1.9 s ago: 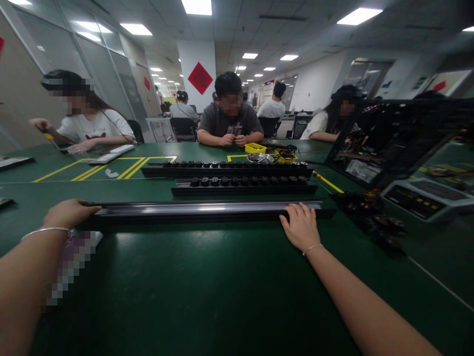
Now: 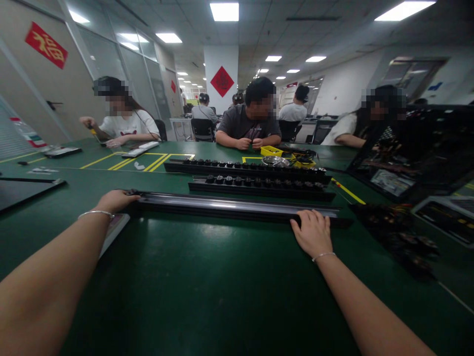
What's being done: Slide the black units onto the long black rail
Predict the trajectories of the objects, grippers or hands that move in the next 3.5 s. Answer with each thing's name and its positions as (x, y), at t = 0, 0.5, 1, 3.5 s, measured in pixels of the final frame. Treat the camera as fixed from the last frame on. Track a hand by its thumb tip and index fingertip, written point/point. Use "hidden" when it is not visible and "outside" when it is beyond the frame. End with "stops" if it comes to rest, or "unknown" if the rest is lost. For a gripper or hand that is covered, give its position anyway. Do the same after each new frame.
black unit with round knob: (131, 193) (134, 194) (139, 194) (154, 195)
left hand: (141, 196)/(130, 200) (142, 195)/(132, 199) (147, 196)/(136, 198) (160, 197)/(151, 200)

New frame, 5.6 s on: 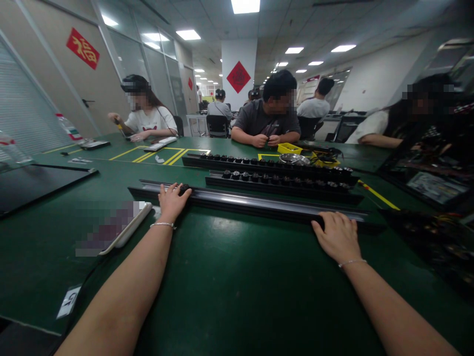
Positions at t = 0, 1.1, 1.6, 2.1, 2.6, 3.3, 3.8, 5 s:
black unit with round knob: hidden (187, 189) (188, 190) (190, 190) (192, 190) (194, 191) (197, 191) (202, 191)

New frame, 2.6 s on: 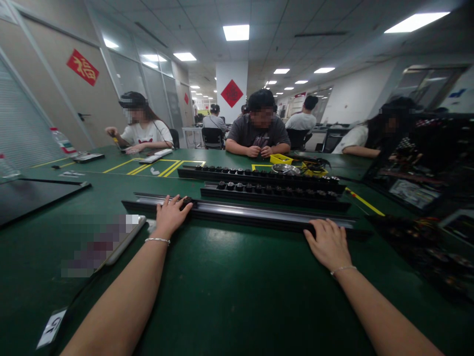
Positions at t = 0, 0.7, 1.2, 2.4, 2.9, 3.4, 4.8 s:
black unit with round knob: (187, 202) (190, 202) (192, 202) (197, 203) (204, 205) (209, 206) (217, 206)
left hand: (191, 204)/(186, 197) (192, 204)/(189, 199) (193, 205)/(190, 198) (199, 206)/(194, 200) (206, 208)/(201, 200) (210, 209)/(204, 201) (219, 212)/(214, 203)

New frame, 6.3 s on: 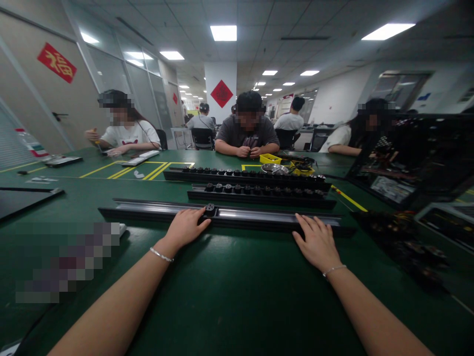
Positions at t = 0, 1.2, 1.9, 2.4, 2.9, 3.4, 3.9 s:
black unit with round knob: (211, 210) (215, 210) (218, 210) (220, 210) (221, 210) stops
left hand: (210, 219)/(206, 209) (212, 226)/(210, 209) (212, 227)/(212, 209) (216, 229)/(216, 212) (217, 229)/(217, 213) stops

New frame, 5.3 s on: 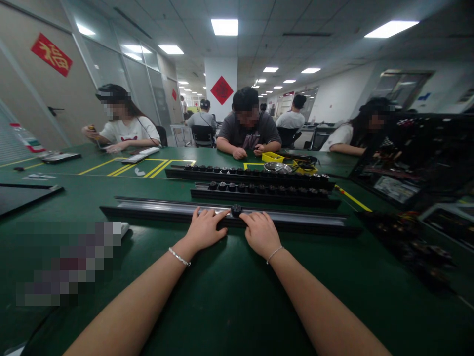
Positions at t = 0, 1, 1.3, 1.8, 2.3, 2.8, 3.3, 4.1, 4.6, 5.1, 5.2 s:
black unit with round knob: (236, 210) (240, 210) (240, 209) (240, 211) (240, 210) (241, 210) (243, 210) (253, 211) (259, 212) stops
right hand: (249, 227)/(239, 217) (252, 226)/(242, 216) (252, 227)/(242, 216) (252, 227)/(242, 217) (251, 226)/(242, 217) (252, 226)/(243, 217) (254, 226)/(245, 217) (262, 224)/(256, 219) (266, 222)/(262, 221) (268, 221)/(266, 222) (269, 221)/(267, 222)

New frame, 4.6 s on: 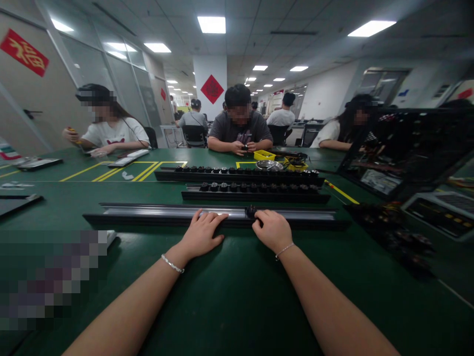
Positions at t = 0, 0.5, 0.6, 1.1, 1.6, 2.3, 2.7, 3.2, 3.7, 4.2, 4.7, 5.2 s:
black unit with round knob: (251, 212) (254, 212) (254, 212) (257, 212) (261, 212) (264, 212) (267, 212) (269, 212) (272, 212) (275, 210) (277, 210) (280, 210)
right hand: (258, 221)/(255, 220) (260, 220)/(258, 220) (261, 220)/(259, 221) (265, 217)/(263, 221) (269, 216)/(265, 220) (270, 215)/(269, 217) (263, 213)/(264, 209) (266, 213)/(267, 211) (268, 213)/(270, 211) (270, 211)/(274, 205) (273, 211)/(277, 204) (276, 211)/(279, 203)

